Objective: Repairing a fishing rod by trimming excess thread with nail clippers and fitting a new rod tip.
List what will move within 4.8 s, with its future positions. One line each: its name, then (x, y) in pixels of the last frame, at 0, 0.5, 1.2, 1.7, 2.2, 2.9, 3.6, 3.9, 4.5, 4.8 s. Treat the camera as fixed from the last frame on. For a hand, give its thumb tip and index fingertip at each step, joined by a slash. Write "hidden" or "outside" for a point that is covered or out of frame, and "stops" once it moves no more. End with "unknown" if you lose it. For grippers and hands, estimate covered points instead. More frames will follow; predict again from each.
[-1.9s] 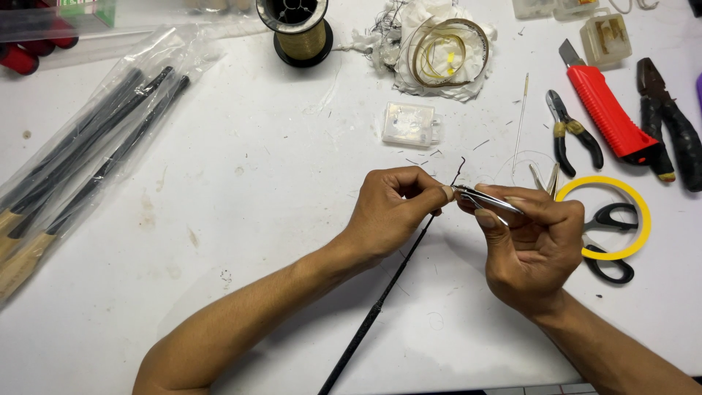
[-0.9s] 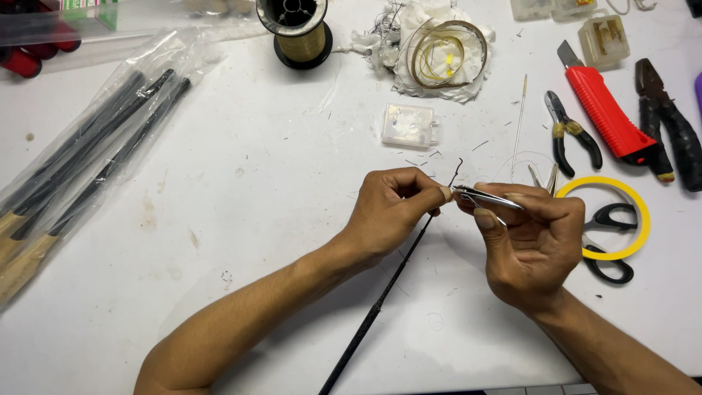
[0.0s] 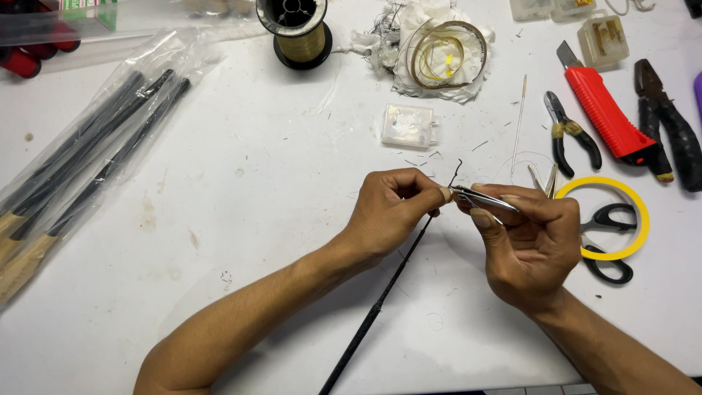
black fishing rod with wooden handle: (369, 320) (366, 317) (361, 306) stops
silver nail clippers: (483, 200) (480, 202) (445, 234) (445, 234) (446, 232) (446, 232) (445, 233) (445, 234) (447, 232) (453, 219)
left hand: (448, 192)/(439, 208) (445, 188)/(432, 205) (431, 182)/(422, 196) (429, 179)/(420, 194) (428, 177)/(417, 194) (428, 177)/(418, 192) (431, 170)/(438, 182) (432, 170)/(437, 184) (435, 174)/(437, 181) (434, 171)/(436, 177)
right hand: (477, 217)/(518, 206) (468, 210)/(491, 185) (430, 228)/(452, 231) (431, 226)/(450, 229) (430, 225)/(451, 228) (430, 226)/(450, 229) (431, 226)/(449, 227) (432, 227)/(450, 228) (447, 218)/(456, 227) (418, 246)/(417, 251)

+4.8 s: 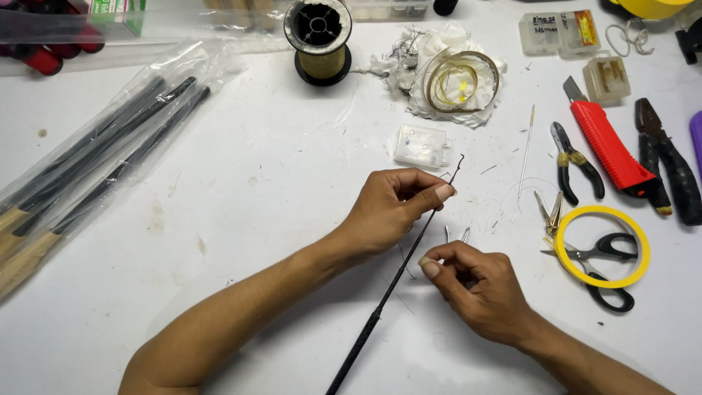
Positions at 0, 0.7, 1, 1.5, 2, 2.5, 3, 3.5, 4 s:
black fishing rod with wooden handle: (372, 320) (381, 327) (380, 328) (374, 346) (366, 367) (368, 368) (335, 348) (283, 308) (268, 245)
left hand: (449, 191)/(449, 198) (438, 191)/(443, 190) (423, 198)/(429, 197) (362, 323)/(353, 313) (367, 383)/(363, 362) (366, 378)/(366, 357) (336, 355)/(341, 331) (302, 303)/(311, 283) (285, 239)/(296, 223)
right hand: (429, 264)/(427, 269) (425, 253)/(423, 273) (426, 250)/(424, 270) (432, 247)/(424, 259) (432, 249)/(431, 271) (446, 247)/(441, 268) (446, 255)/(432, 274) (461, 245)/(433, 265) (427, 273)/(420, 287)

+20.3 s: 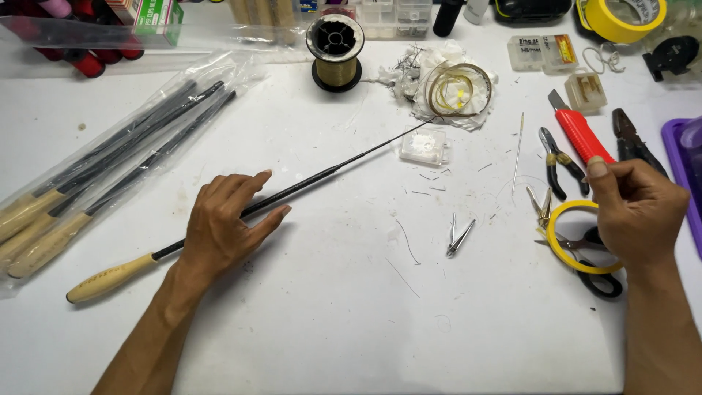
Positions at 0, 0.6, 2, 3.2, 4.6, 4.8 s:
black fishing rod with wooden handle: (253, 208) (253, 208) (254, 206) (285, 235) (261, 241) (260, 242)
left hand: (285, 207)/(268, 176) (251, 192)/(259, 193) (276, 201)/(274, 191) (289, 240)/(302, 228) stops
right hand: (596, 162)/(594, 180) (592, 164)/(590, 179) (599, 164)/(595, 183) (505, 207)/(502, 168) (424, 221)/(407, 196) (418, 220)/(401, 195)

